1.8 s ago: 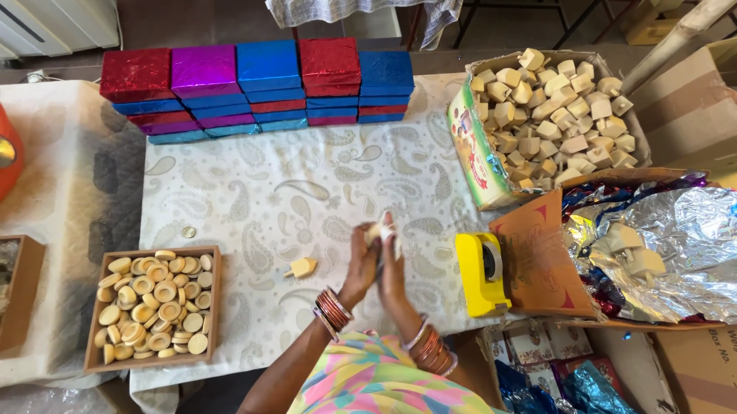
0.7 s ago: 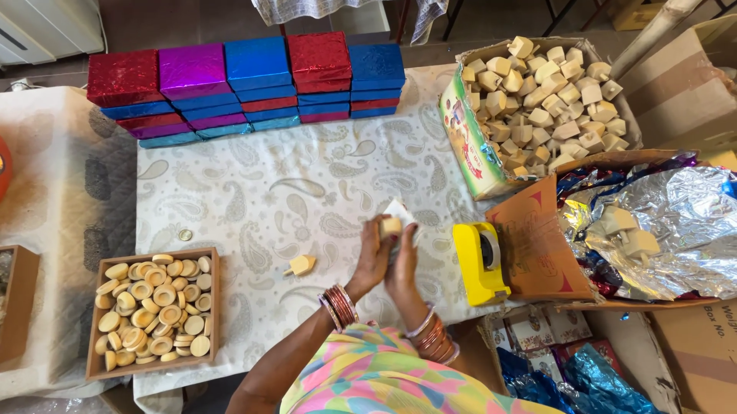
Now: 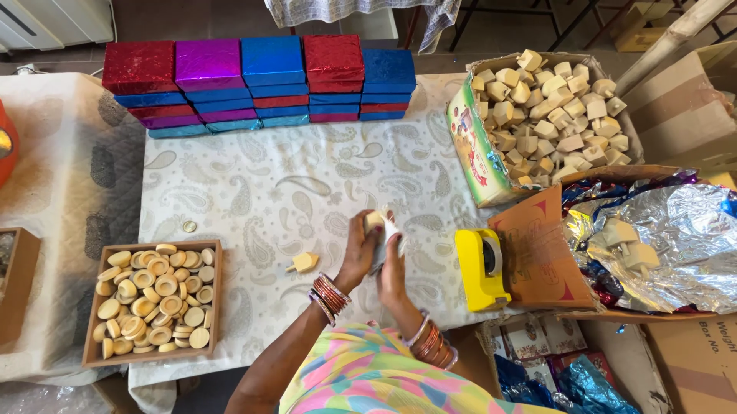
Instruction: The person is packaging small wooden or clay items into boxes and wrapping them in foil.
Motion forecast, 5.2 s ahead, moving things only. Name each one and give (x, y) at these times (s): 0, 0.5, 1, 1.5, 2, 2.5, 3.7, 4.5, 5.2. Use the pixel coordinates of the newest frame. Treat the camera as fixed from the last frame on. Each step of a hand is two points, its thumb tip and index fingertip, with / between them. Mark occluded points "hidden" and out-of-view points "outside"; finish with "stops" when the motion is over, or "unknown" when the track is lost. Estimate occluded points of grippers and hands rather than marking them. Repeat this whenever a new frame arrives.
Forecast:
wooden spinning top: (374, 220) (378, 233) (380, 245) (387, 250) (383, 249) (380, 248) (392, 249) (386, 240) (375, 233)
white sandpaper piece: (390, 230) (395, 236) (395, 237) (401, 235) (398, 235) (395, 233) (397, 229) (401, 230) (392, 245)
left hand: (375, 228)/(370, 212) (382, 237)/(370, 221) (385, 257)/(376, 230) (384, 261)/(382, 240) (380, 262)/(378, 240) (385, 258)/(370, 235) (397, 266)/(386, 243) (390, 253)/(383, 226) (379, 247)/(370, 216)
right hand: (402, 237)/(389, 222) (394, 242)/(394, 217) (390, 237)/(388, 233) (396, 233)/(385, 241) (393, 232)/(380, 228) (399, 231)/(386, 218) (425, 229)/(400, 209) (410, 237)/(399, 227) (396, 251)/(383, 242)

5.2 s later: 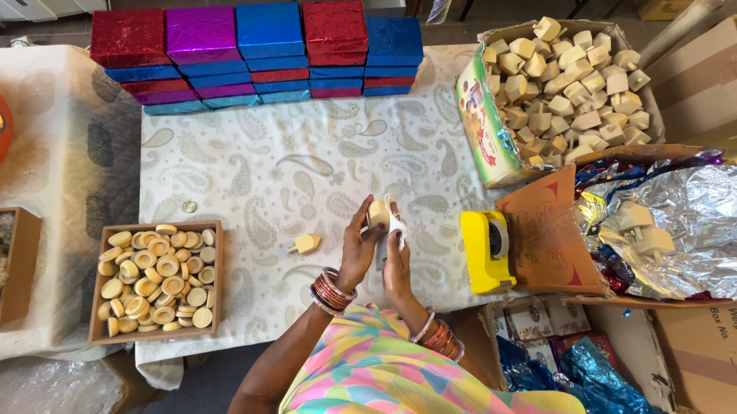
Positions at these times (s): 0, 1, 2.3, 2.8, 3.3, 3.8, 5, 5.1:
wooden spinning top: (378, 214) (371, 212) (383, 220) (381, 213) (386, 227) (376, 216) (381, 232) (379, 227)
white sandpaper piece: (395, 227) (390, 227) (396, 205) (397, 213) (403, 207) (393, 220) (389, 211) (390, 211)
left hand: (381, 228)/(372, 196) (375, 226)/(363, 196) (381, 236)/(379, 209) (380, 228)/(377, 203) (378, 232)/(385, 215) (382, 230)/(372, 205) (385, 246)/(375, 209) (385, 240)/(370, 203)
right hand: (398, 233)/(385, 223) (395, 228)/(386, 207) (403, 222)/(390, 216) (400, 217)/(396, 196) (420, 203)/(401, 193) (394, 232)/(395, 205) (390, 214)/(388, 223) (390, 216)/(389, 210)

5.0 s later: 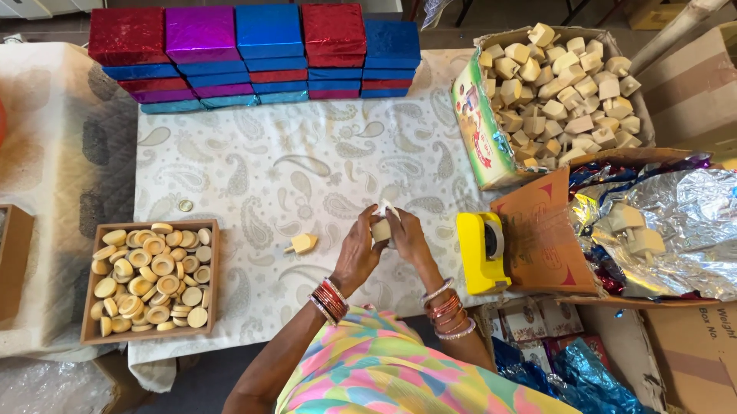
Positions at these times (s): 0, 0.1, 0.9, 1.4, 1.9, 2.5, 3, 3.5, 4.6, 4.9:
wooden spinning top: (381, 230) (378, 225) (373, 211) (377, 209) (375, 205) (372, 204) (372, 203) (356, 194) (367, 207) (390, 223)
white sandpaper piece: (388, 210) (390, 210) (394, 210) (395, 224) (394, 225) (394, 223) (391, 225) (373, 236) (387, 231) (396, 205)
left hand: (384, 245)/(375, 207) (384, 238)/(370, 201) (365, 219)/(371, 206) (380, 225)/(371, 202) (379, 223)/(370, 198) (374, 221)/(364, 194) (375, 219)/(364, 195) (357, 206)/(348, 189) (367, 219)/(358, 196) (391, 242)/(388, 215)
right hand: (389, 213)/(387, 222) (389, 215)/(389, 209) (401, 205)/(388, 190) (401, 227)/(389, 212) (400, 226)/(387, 214) (401, 224)/(386, 214) (401, 221)/(387, 201) (390, 235)/(374, 226) (400, 229)/(384, 219) (414, 213)/(394, 212)

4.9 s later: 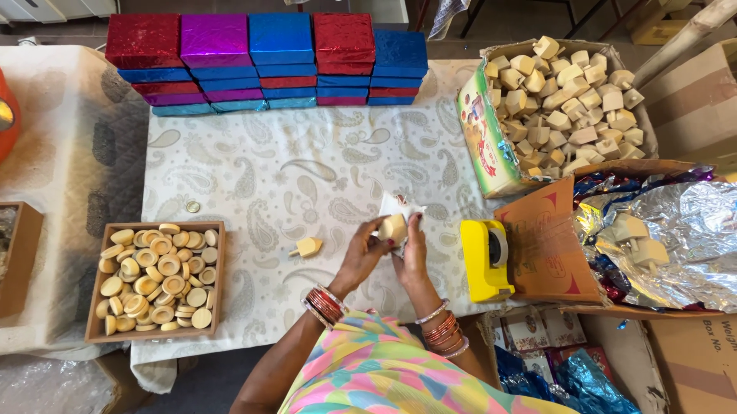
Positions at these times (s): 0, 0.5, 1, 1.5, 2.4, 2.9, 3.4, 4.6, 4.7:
wooden spinning top: (393, 228) (370, 217) (384, 227) (355, 212) (388, 226) (389, 225) (389, 225) (383, 221) (370, 215)
white sandpaper piece: (398, 209) (399, 224) (396, 216) (385, 243) (398, 212) (398, 209) (399, 209) (397, 216) (388, 236)
left hand: (393, 246)/(391, 219) (361, 222)/(363, 209) (384, 242)/(377, 217) (354, 216)/(349, 208) (393, 241)/(384, 217) (394, 240)/(387, 217) (396, 240)/(388, 217) (386, 235)/(383, 213) (375, 225)/(370, 207)
right hand: (417, 218)/(397, 217) (420, 219)/(400, 214) (404, 222)/(395, 203) (404, 240)/(394, 217) (413, 222)/(392, 216) (412, 221)/(392, 218) (414, 219)/(392, 216) (405, 232)/(387, 243) (391, 241)/(385, 216)

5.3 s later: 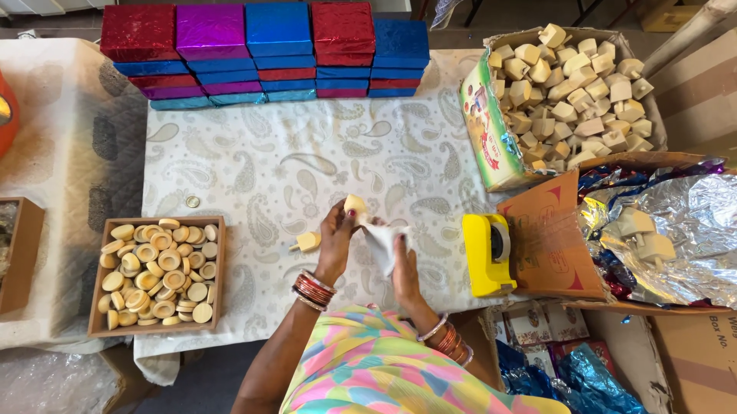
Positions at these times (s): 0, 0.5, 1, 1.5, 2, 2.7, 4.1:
wooden spinning top: (355, 207) (381, 217) (376, 211) (369, 206) (389, 222) (376, 215) (371, 225)
white sandpaper piece: (383, 241) (398, 227) (396, 232) (388, 235) (400, 208) (394, 227) (383, 225)
left hand: (351, 213)/(349, 198) (387, 232)/(381, 207) (375, 225)/(366, 203) (369, 222)/(363, 200) (390, 236)/(385, 210) (381, 229)/(368, 203) (376, 237)/(368, 200)
right hand: (403, 238)/(383, 240) (413, 225)/(394, 217) (410, 228)/(391, 220) (407, 232)/(385, 223) (413, 219)/(394, 213) (405, 230)/(384, 225) (378, 240)/(375, 213)

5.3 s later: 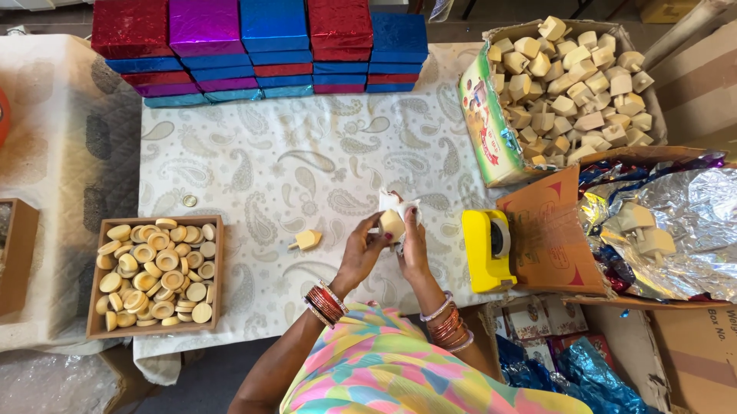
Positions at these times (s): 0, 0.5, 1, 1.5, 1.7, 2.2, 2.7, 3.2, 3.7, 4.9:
wooden spinning top: (391, 223) (392, 225) (392, 223) (369, 215) (380, 222) (383, 216) (380, 221) (379, 218) (378, 220) (365, 206)
white sandpaper piece: (398, 206) (396, 207) (398, 205) (405, 219) (393, 210) (394, 204) (386, 203) (386, 201) (389, 204) (371, 233)
left hand: (390, 237)/(385, 213) (390, 242)/(387, 216) (392, 241)/(389, 215) (357, 218)/(364, 209) (375, 224)/(382, 212) (386, 230)/(385, 211) (379, 228)/(383, 218) (378, 226)/(380, 213) (376, 225)/(380, 215) (361, 217)/(365, 206)
right hand: (414, 211)/(396, 203) (414, 212)/(395, 213) (415, 211)/(396, 210) (429, 215)/(409, 206) (401, 217)/(390, 201) (396, 215)/(395, 195) (385, 223)/(386, 192) (380, 222)/(385, 192) (391, 216)/(389, 190) (366, 249)/(369, 216)

